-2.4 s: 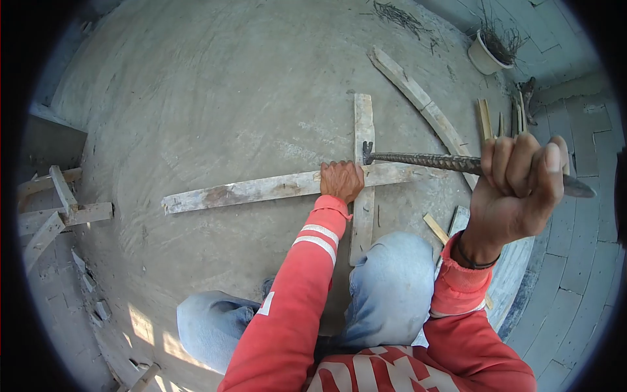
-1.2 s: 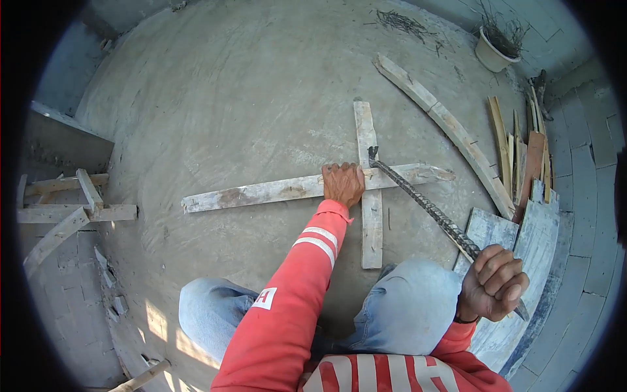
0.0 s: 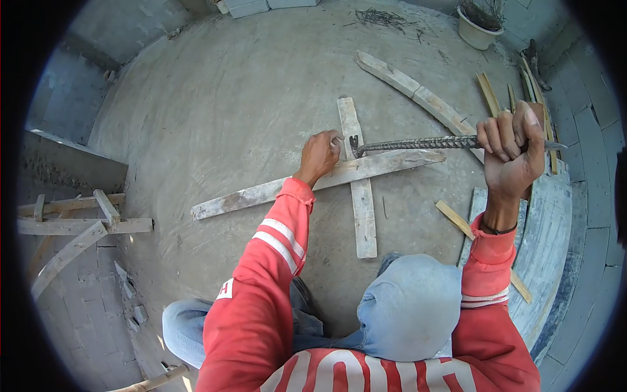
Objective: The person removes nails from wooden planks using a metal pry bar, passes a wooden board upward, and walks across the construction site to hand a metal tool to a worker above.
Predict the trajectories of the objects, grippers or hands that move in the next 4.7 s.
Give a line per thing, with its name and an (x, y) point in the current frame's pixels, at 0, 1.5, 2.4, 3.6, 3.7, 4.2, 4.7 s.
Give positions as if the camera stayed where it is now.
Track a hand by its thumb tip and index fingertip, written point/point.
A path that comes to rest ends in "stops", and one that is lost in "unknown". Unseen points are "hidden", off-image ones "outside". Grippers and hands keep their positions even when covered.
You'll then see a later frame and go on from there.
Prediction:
metal rebar pry bar: (436, 143) (451, 208) (370, 229) (393, 209) (392, 205) (409, 154) (425, 176)
long weathered wooden plank: (318, 179) (304, 181) (290, 187) (263, 162) stops
short pale wooden plank: (361, 183) (361, 183) (361, 183) (342, 184) (344, 186) (340, 164) (339, 168)
left hand: (339, 146)/(345, 141) (339, 183)/(338, 158) (353, 180)/(342, 154) (333, 192)/(353, 172) (333, 195)/(352, 175) (338, 176)/(346, 149) (291, 151)/(288, 126)
right hand: (531, 109)/(521, 139) (593, 112)/(572, 135) (530, 197)/(498, 233) (578, 192)/(518, 205) (586, 171)/(524, 193) (592, 79)/(560, 126) (560, 148)/(537, 169)

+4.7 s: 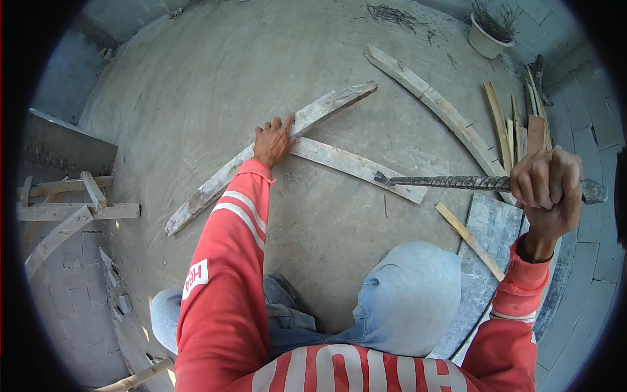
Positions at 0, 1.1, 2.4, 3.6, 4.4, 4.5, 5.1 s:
metal rebar pry bar: (456, 182) (450, 171) (430, 154) (402, 159) (407, 231) (409, 235) (426, 235)
long weathered wooden plank: (265, 145) (267, 170) stops
short pale wooden plank: (343, 162) (354, 162) (370, 175) (361, 164) stops
left hand: (294, 140)/(293, 114) (343, 172)/(344, 146) (382, 190)/(360, 182) (404, 153)/(391, 145) (417, 203)/(406, 207) (410, 213)/(406, 210) (372, 142)/(379, 141)
right hand: (582, 174)/(557, 188) (572, 152)/(524, 175) (559, 25)/(544, 104) (518, 77)/(459, 158) (429, 329)/(445, 301) (429, 331)/(442, 308) (458, 314)/(463, 294)

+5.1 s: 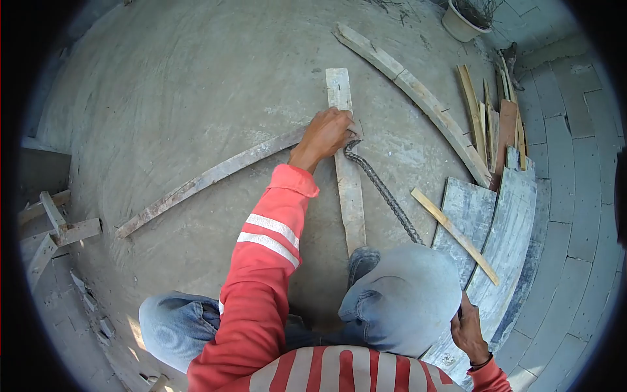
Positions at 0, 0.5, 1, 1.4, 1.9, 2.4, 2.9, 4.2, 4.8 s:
metal rebar pry bar: (409, 228) (444, 227) (443, 104) (378, 25) (358, 26) (368, 28) (355, 10) (325, 174) (429, 208)
left hand: (346, 131)/(354, 129) (399, 190)/(417, 181) (405, 99)/(394, 112) (376, 49)/(367, 60) (365, 38)/(362, 48) (369, 45)/(365, 59) (360, 33)/(357, 39) (347, 100)/(345, 118) (319, 119)/(318, 106)
right hand: (448, 305)/(451, 285) (517, 316)/(507, 283) unknown

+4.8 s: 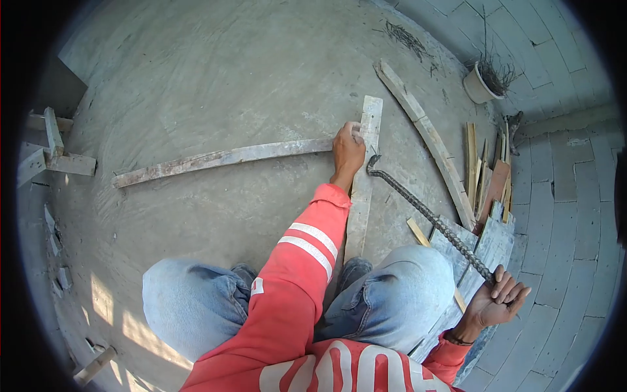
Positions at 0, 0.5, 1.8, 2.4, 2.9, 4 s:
metal rebar pry bar: (436, 222) (467, 263) (479, 219) (468, 231) (462, 194) (459, 181)
short pale wooden plank: (362, 186) (366, 184) (365, 138) (343, 171) (352, 204) (352, 200)
left hand: (356, 136)/(359, 124) (379, 169)/(357, 150) (350, 82)/(374, 87) (355, 131)/(343, 132) (358, 178)/(341, 175) (356, 177)/(343, 178)
right hand: (529, 284)/(508, 299) (530, 266)/(515, 280) (472, 203)/(462, 224) (509, 214)/(492, 231) (503, 176)/(486, 194) (497, 167)/(477, 178)

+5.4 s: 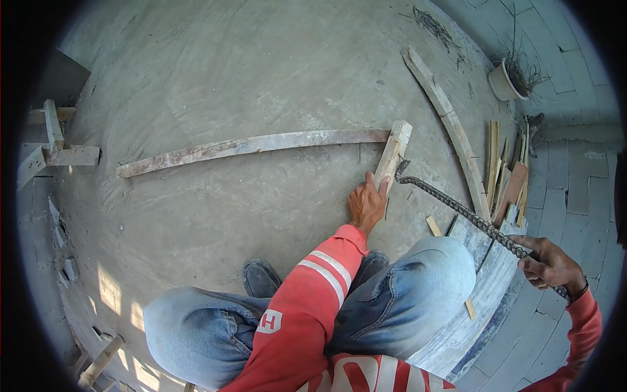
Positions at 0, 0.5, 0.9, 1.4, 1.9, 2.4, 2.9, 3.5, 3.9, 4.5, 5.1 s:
metal rebar pry bar: (475, 220) (477, 197) (474, 207) (472, 217) (472, 229) (461, 206) (473, 175) (531, 184) (574, 204) hidden hidden
short pale wooden plank: (377, 191) (376, 187) (375, 188) (376, 187) (384, 186) (365, 179) (362, 187) (371, 182) stops
left hand: (386, 178)/(369, 175) (383, 174)/(369, 177) (382, 173)/(367, 175) (382, 173)/(369, 177) (390, 176)/(378, 185) (369, 168)/(359, 181) (363, 169)/(350, 171) (532, 187)/(507, 209) (535, 215)/(501, 236) (516, 216)/(503, 229) (531, 211)/(513, 219)
right hand: (522, 259)/(511, 239) (537, 231)/(519, 216) (531, 244)/(519, 227) (520, 258)/(514, 234) (512, 273)/(512, 253) (542, 275)/(529, 258) (537, 280)/(518, 248) (533, 283)/(517, 264) (559, 270)/(543, 240) unknown

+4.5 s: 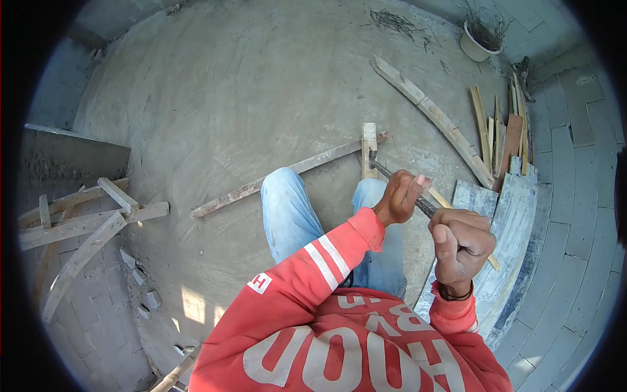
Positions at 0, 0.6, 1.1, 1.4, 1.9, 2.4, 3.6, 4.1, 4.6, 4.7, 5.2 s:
metal rebar pry bar: (411, 194) (484, 219) (511, 228) (475, 260) (522, 295) (449, 267) (401, 219) (387, 239) stops
long weathered wooden plank: (294, 170) (294, 170) (294, 170) (294, 170) (294, 170) (294, 170) (292, 167) (293, 186) (318, 194) (320, 193) (327, 188)
short pale wooden plank: (369, 173) (369, 173) (369, 173) (369, 173) (369, 173) (369, 173) (369, 173) (364, 183) (393, 190) (392, 189) (390, 172)
left hand: (422, 177)/(426, 186) (437, 170)/(439, 177) (444, 204)/(439, 211) (425, 235)/(423, 236) (430, 247)/(423, 248) (423, 256)/(415, 252) (297, 173)/(289, 162) (304, 188)/(292, 179) (321, 205)/(313, 186) (324, 203)/(315, 186) (331, 198)/(323, 183)
right hand: (433, 225)/(447, 245) (479, 198)/(476, 219) (476, 271)/(473, 278) (422, 313)/(432, 314) (430, 300)/(438, 275) (403, 279)/(408, 272) (399, 259)/(398, 255) (380, 213)/(378, 207) (396, 212)/(392, 205) (399, 213)/(395, 206) (396, 215)/(408, 198)

